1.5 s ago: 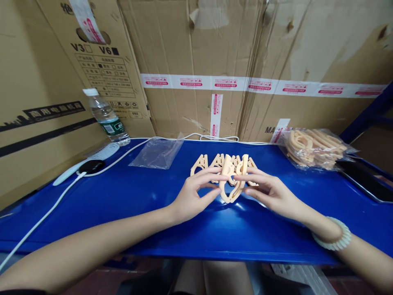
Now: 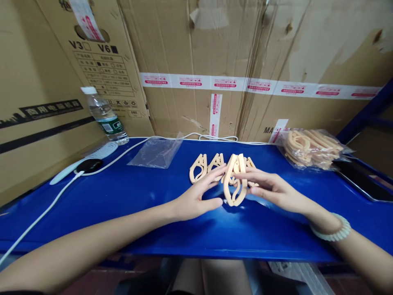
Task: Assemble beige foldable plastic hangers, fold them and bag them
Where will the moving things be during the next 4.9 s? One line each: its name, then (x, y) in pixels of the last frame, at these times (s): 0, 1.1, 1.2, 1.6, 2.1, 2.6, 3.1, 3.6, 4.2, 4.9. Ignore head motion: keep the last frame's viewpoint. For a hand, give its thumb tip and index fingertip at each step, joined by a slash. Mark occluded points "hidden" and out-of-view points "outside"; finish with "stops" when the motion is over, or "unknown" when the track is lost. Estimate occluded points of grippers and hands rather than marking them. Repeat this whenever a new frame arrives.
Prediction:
beige foldable hanger: (251, 170) (273, 174) (269, 170) (255, 150) (255, 150) (255, 150) (256, 152) (256, 152) (257, 156) (250, 171)
beige foldable hanger: (236, 166) (255, 172) (252, 168) (242, 149) stops
beige foldable hanger: (235, 180) (235, 169) (234, 166) (228, 148) stops
beige foldable hanger: (216, 165) (218, 168) (217, 165) (216, 147) stops
beige foldable hanger: (198, 168) (199, 169) (200, 165) (202, 147) stops
clear plastic bag: (156, 152) (156, 152) (156, 152) (156, 152) (156, 152) (152, 152) (214, 152) (239, 192) (239, 186) (234, 185)
left hand: (223, 201)/(229, 167) (231, 200)/(230, 175) (232, 192)/(229, 169) (228, 165)/(224, 151) (223, 163)/(226, 150) (178, 149)/(169, 140) (212, 173)/(219, 173) (234, 232)/(239, 212) (238, 258)/(247, 218) (240, 262)/(247, 220)
right hand: (250, 191)/(235, 175) (245, 198)/(239, 174) (242, 190)/(236, 169) (232, 163)/(231, 150) (237, 158)/(236, 148) (251, 151)/(246, 154) (265, 144)/(259, 146) (231, 181)/(221, 164) (266, 158)/(252, 149) unknown

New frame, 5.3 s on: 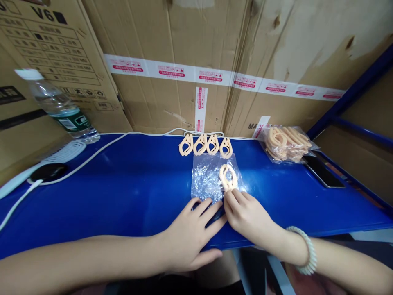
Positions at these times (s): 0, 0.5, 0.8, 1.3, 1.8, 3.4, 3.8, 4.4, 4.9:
beige foldable hanger: (226, 148) (227, 148) (232, 150) (260, 174) (211, 189) (205, 172) stops
beige foldable hanger: (212, 146) (212, 146) (212, 146) (212, 146) (212, 146) (237, 146) (244, 217) (229, 191) (230, 174)
left hand: (222, 254)/(229, 215) (221, 254)/(230, 216) (223, 255)/(231, 215) (223, 256)/(228, 215) (220, 253)/(222, 223) (224, 251)/(226, 214) (221, 248)/(225, 212) (218, 249)/(227, 209) (221, 251)/(225, 213)
right hand: (227, 202)/(226, 206) (235, 147)/(222, 145) (238, 149)/(232, 149) (284, 188)/(267, 174) (218, 216)/(210, 205) (246, 144)/(243, 144) (283, 246)/(261, 231) (230, 221)/(230, 217) (228, 187)/(227, 188)

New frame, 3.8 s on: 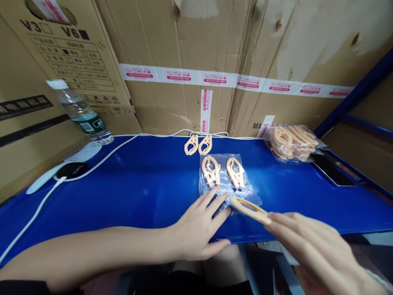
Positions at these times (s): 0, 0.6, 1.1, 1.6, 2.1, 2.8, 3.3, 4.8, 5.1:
beige foldable hanger: (250, 210) (234, 187) (235, 172) (234, 168) stops
beige foldable hanger: (205, 145) (205, 145) (205, 145) (205, 145) (213, 159) (238, 204) (211, 165) stops
beige foldable hanger: (192, 145) (192, 145) (192, 145) (192, 145) (192, 145) (192, 145) (192, 145) (239, 204) (227, 165)
left hand: (228, 243)/(231, 209) (226, 244)/(234, 206) (228, 246)/(231, 210) (231, 247)/(234, 208) (212, 192)/(211, 184) (210, 187)/(221, 183) (209, 185)/(220, 179) (209, 189)/(225, 180) (211, 189)/(224, 180)
right hand: (290, 238)/(267, 224) (237, 216)/(237, 213) (234, 185)/(233, 186) (220, 144)/(208, 138) unknown

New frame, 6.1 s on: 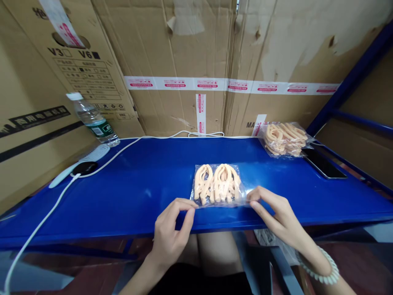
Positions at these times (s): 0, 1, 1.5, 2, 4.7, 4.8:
beige foldable hanger: (231, 184) (231, 195) (230, 196) (229, 197) hidden hidden
beige foldable hanger: (231, 183) (230, 194) (229, 195) (228, 196) hidden hidden
beige foldable hanger: (204, 184) (202, 197) (201, 197) (201, 199) hidden hidden
beige foldable hanger: (223, 183) (222, 194) (221, 195) (219, 196) hidden hidden
clear plastic bag: (217, 185) (216, 197) (214, 198) (214, 200) (289, 129) (289, 129)
left hand: (189, 208)/(193, 213) (190, 203)/(195, 204) (193, 212)/(197, 210) (194, 229)/(196, 226) (210, 174)/(212, 175) (210, 174)/(212, 174)
right hand: (253, 202)/(252, 208) (242, 191)/(245, 194) (241, 197)/(236, 201) (242, 228)/(239, 211) outside unknown

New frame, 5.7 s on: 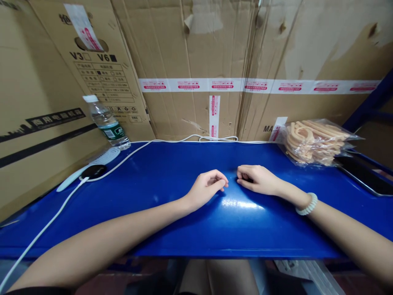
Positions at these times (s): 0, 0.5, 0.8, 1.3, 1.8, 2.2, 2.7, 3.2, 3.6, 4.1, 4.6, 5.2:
clear plastic bag: (318, 133) (318, 133) (318, 133) (318, 133) (319, 136) (316, 135) (307, 129) (202, 156) (204, 169) (211, 189) (217, 189) (226, 173)
left hand: (227, 181)/(226, 183) (227, 182)/(227, 184) (227, 182)/(227, 184) (221, 179)/(221, 192) (296, 140)/(293, 145) (303, 134)/(299, 136) (297, 130)/(296, 131) (207, 160)/(198, 153) (197, 173)/(206, 165) (199, 170)/(199, 166) (196, 171)/(192, 177) (207, 161)/(206, 158)
right hand: (239, 180)/(242, 181) (239, 181)/(242, 183) (240, 182)/(242, 183) (268, 146)/(266, 148) (356, 129)/(353, 132) (335, 133)/(341, 139) (323, 130)/(332, 127) (230, 177)/(226, 160) (236, 166)/(231, 156) (244, 184)/(236, 189) (241, 190)/(245, 191) (249, 173)/(239, 163)

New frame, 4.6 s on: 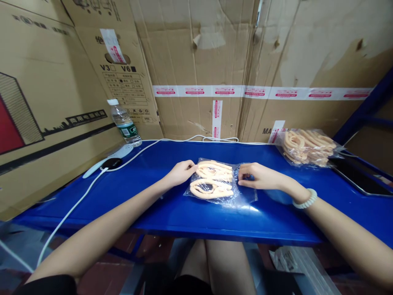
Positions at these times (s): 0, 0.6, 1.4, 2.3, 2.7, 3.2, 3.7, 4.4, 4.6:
beige foldable hanger: hidden hidden hidden (230, 157) (233, 161) (233, 161) (233, 161) (230, 146) (230, 147)
beige foldable hanger: hidden hidden hidden (221, 147) (216, 148) (211, 153) (214, 156) (208, 144) (208, 144)
beige foldable hanger: hidden hidden hidden (221, 165) (219, 171) (219, 171) (219, 171) (220, 149) (222, 149)
beige foldable hanger: hidden hidden hidden (265, 188) (265, 188) (265, 188) (257, 181) (241, 149) (242, 149)
clear plastic bag: (217, 182) (225, 169) (227, 159) (215, 145) (208, 123) (175, 134) (159, 151) stops
left hand: (198, 166)/(195, 171) (208, 157)/(208, 155) (215, 138)/(223, 130) (210, 126)/(225, 116) (206, 105)/(220, 94) (155, 130)/(159, 121) (207, 184)/(217, 158) (227, 152)/(223, 141) (230, 156)/(224, 139)
right hand: (237, 183)/(241, 185) (246, 170)/(238, 161) (242, 166)/(237, 157) (244, 160)/(239, 155) (246, 159)/(240, 155) (247, 157)/(241, 154) (247, 190)/(245, 162) (235, 156)/(235, 141) (239, 160)/(239, 139)

